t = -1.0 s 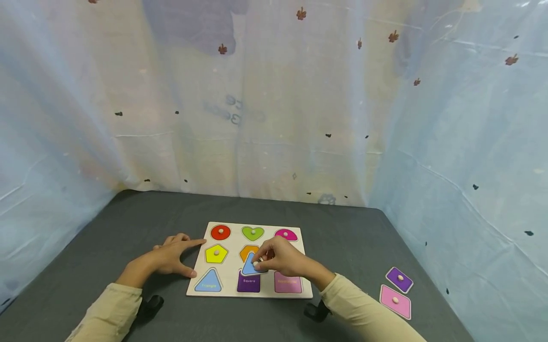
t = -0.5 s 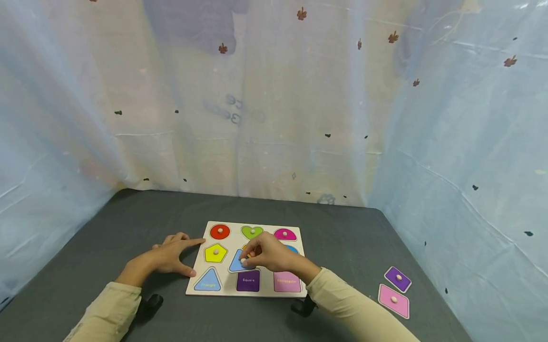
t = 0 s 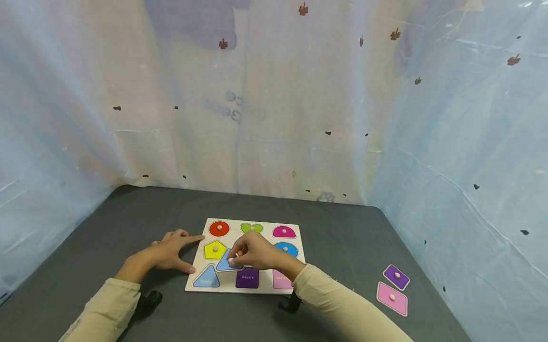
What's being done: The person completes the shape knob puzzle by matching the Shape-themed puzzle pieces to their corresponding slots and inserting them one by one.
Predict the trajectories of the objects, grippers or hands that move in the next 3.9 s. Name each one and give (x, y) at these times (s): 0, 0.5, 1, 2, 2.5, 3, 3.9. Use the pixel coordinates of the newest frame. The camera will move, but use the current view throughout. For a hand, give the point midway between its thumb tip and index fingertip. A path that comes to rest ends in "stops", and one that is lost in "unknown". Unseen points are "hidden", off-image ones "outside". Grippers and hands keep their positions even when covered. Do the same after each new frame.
light blue triangle puzzle piece: (229, 261) (217, 270) (208, 276) stops
right hand: (224, 264) (213, 273) (203, 277) (202, 281) (209, 273) (221, 271) (255, 264)

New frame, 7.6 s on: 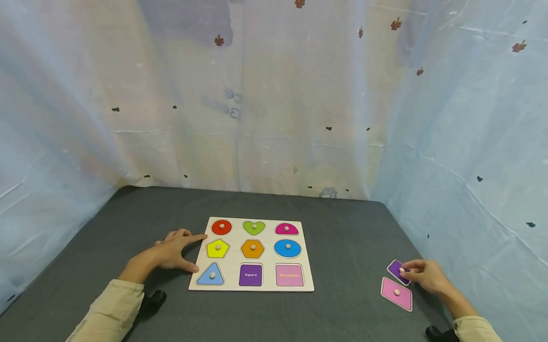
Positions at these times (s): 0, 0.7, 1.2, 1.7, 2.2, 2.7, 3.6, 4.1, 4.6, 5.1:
purple square puzzle piece: (400, 272) (397, 267) (386, 260) (374, 257) (359, 259) (346, 262) (316, 269) (296, 269) (283, 270) (270, 272)
right hand: (401, 273) (396, 269) (384, 262) (372, 258) (356, 258) (343, 263) (312, 270) (292, 271) (279, 272) (265, 274)

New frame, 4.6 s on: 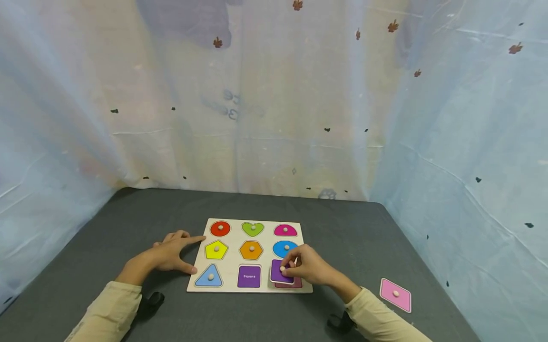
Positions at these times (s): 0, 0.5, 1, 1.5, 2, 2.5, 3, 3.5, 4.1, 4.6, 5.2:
purple square puzzle piece: (282, 272) (268, 273) (253, 275) (249, 276) stops
right hand: (277, 273) (264, 275) (250, 276) (244, 277) (245, 277) (250, 275) (265, 272) (285, 272) (308, 270) (327, 272) (352, 270)

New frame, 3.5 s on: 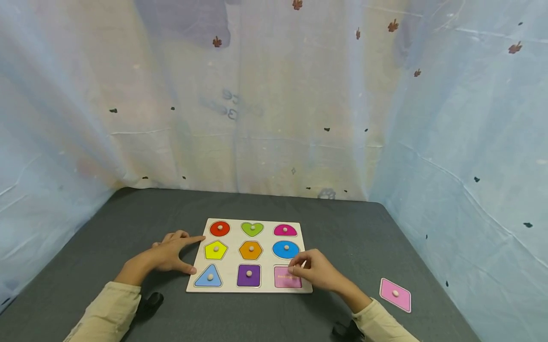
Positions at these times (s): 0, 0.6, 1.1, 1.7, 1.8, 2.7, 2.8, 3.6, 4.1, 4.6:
right hand: (285, 272) (308, 270) (327, 272) (352, 270) (357, 271) (387, 279) (390, 281) (392, 294) stops

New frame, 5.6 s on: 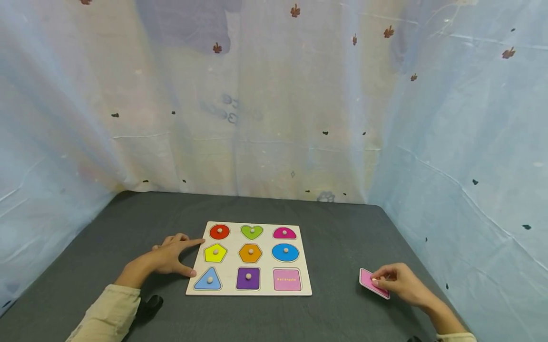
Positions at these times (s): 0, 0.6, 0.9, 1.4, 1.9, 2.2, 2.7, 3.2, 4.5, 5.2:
pink rectangle puzzle piece: (374, 283) (359, 274) (350, 270) (338, 267) (324, 266) (316, 266) (301, 270) (290, 276) stops
right hand: (370, 282) (354, 273) (345, 271) (333, 268) (319, 267) (310, 267) (296, 272) (284, 279) (280, 282) (278, 275)

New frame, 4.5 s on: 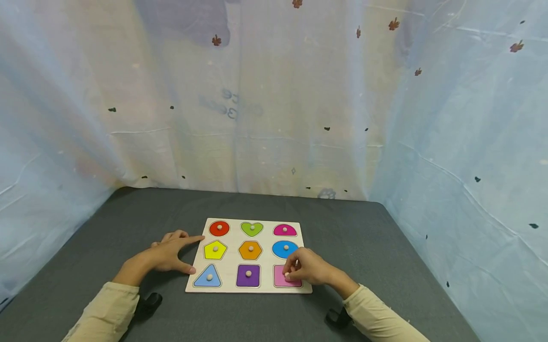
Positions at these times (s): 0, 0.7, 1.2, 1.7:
right hand: (281, 279) (278, 272) (280, 260) (283, 254)

